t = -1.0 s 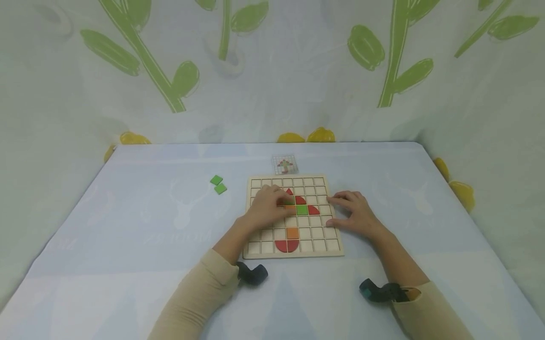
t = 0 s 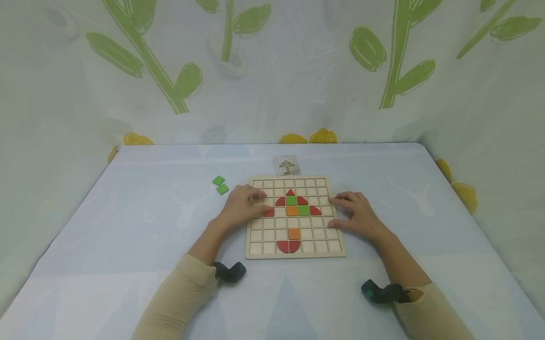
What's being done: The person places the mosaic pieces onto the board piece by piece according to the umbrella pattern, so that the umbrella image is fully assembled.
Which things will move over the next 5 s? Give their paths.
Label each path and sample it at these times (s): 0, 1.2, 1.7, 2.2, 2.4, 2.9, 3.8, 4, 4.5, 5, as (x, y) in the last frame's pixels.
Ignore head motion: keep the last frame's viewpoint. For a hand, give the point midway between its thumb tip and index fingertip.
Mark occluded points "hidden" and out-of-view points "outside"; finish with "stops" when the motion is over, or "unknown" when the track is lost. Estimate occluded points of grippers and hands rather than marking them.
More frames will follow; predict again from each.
green square mosaic tile: (222, 189) (222, 189) (222, 189) (226, 189) (227, 189) (233, 191) (238, 193) (239, 193) (244, 194) (246, 194)
left hand: (266, 202) (225, 190) (221, 190) (224, 190) (225, 190) (229, 191) (236, 194) (237, 194) (241, 195) (245, 194)

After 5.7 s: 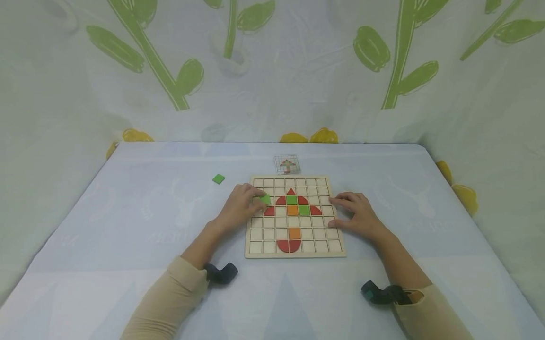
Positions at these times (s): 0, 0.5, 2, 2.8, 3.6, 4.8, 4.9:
green square mosaic tile: (265, 200) (281, 211) (294, 221) stops
left hand: (264, 201) (281, 213) (288, 216) (287, 218) (267, 196) (218, 177) (218, 178)

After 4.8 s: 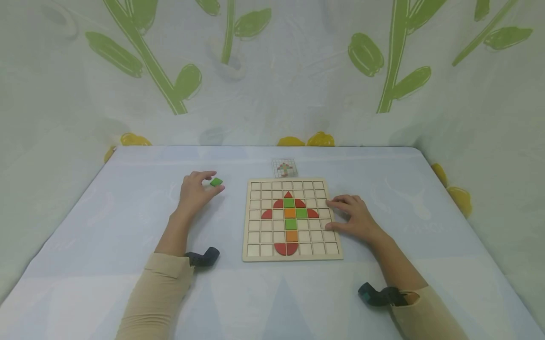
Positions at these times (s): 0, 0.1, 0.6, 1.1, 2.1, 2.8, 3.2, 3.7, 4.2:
green square mosaic tile: (215, 182) (215, 182) (217, 182) (220, 188) (232, 192) (247, 196) (257, 201) (270, 208) (279, 213)
left hand: (216, 180) (215, 181) (215, 185) (218, 189) (232, 193) (247, 198) (257, 203) (271, 212) (277, 215)

